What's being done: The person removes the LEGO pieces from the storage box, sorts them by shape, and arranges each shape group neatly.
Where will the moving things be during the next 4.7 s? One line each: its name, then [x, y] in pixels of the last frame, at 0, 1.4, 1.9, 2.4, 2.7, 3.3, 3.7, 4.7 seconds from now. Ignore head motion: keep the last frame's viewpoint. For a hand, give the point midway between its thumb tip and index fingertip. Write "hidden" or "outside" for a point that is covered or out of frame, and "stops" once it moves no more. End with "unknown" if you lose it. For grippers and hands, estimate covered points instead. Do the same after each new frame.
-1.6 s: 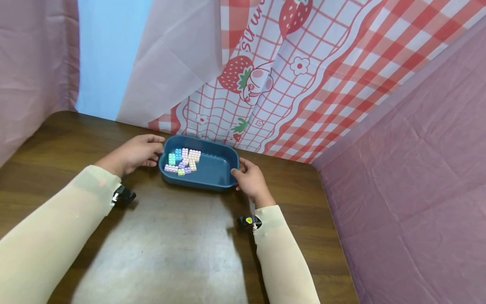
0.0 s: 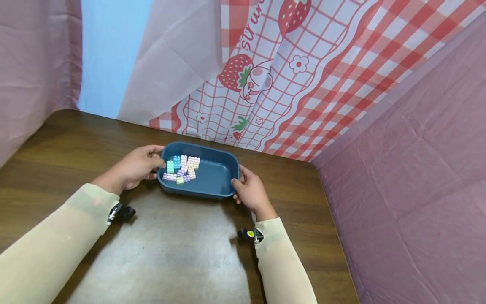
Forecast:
blue plastic storage box: [198, 171] [197, 183] stops
cream LEGO brick: [191, 173] [190, 184] stops
pale pink LEGO brick: [194, 160] [192, 170] stops
cream LEGO brick: [193, 165] [191, 175] stops
left hand: [171, 155] [169, 165] stops
right hand: [239, 170] [239, 181] [239, 181] [238, 181] [238, 181] [244, 176] [231, 168] [191, 181]

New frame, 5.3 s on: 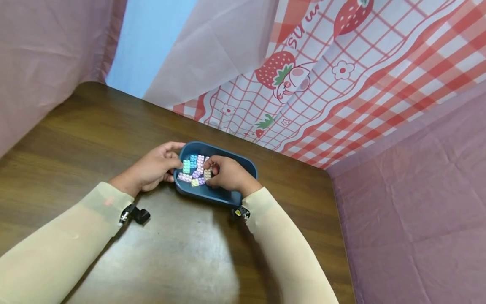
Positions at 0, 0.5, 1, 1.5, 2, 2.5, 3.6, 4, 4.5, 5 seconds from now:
cream LEGO brick: [207, 175] [208, 176] [208, 178] [211, 171] [214, 178] [185, 208] [177, 220] stops
right hand: [211, 176] [211, 178] [212, 180] [216, 172] [218, 180] [191, 211] [182, 220] stops

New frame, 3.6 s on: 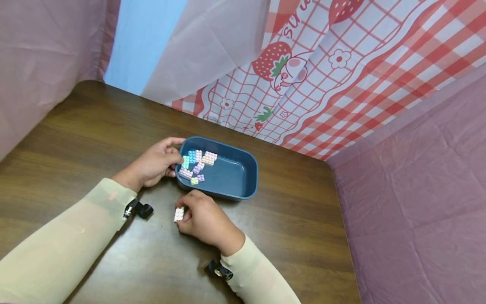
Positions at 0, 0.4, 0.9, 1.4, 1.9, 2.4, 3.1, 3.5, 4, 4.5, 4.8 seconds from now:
right hand: [183, 214] [184, 213] [185, 211] [183, 212] [184, 215] [207, 189] [216, 161] [216, 155] stops

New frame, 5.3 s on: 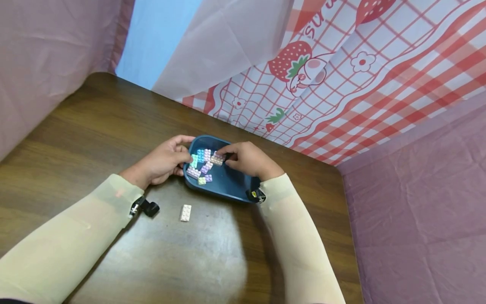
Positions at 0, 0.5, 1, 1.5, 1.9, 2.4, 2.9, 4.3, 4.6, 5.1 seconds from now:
pale pink LEGO brick: [219, 156] [219, 161] [219, 165] [219, 167] [219, 167] [217, 168] [219, 169] [225, 173] [222, 183] [210, 204]
right hand: [226, 158] [224, 159] [222, 164] [221, 168] [220, 169] [219, 170] [222, 172] [228, 177] [224, 188] [213, 208]

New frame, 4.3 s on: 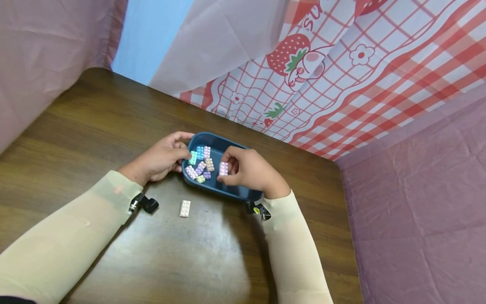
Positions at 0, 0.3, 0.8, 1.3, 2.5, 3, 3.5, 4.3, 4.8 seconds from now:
pale pink LEGO brick: [223, 169] [221, 179] [209, 200] [199, 207] [195, 208] stops
right hand: [226, 173] [222, 184] [212, 204] [200, 213] [196, 213] stops

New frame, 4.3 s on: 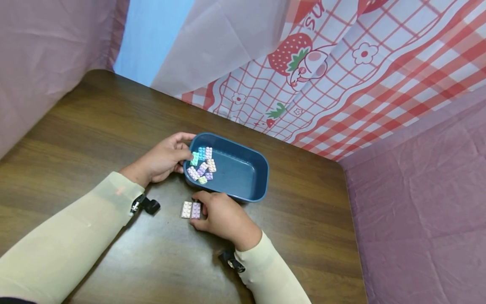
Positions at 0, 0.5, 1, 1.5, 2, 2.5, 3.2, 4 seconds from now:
right hand: [197, 209] [196, 211] [199, 211] [212, 191] [217, 171] [219, 162] [218, 162] [214, 167]

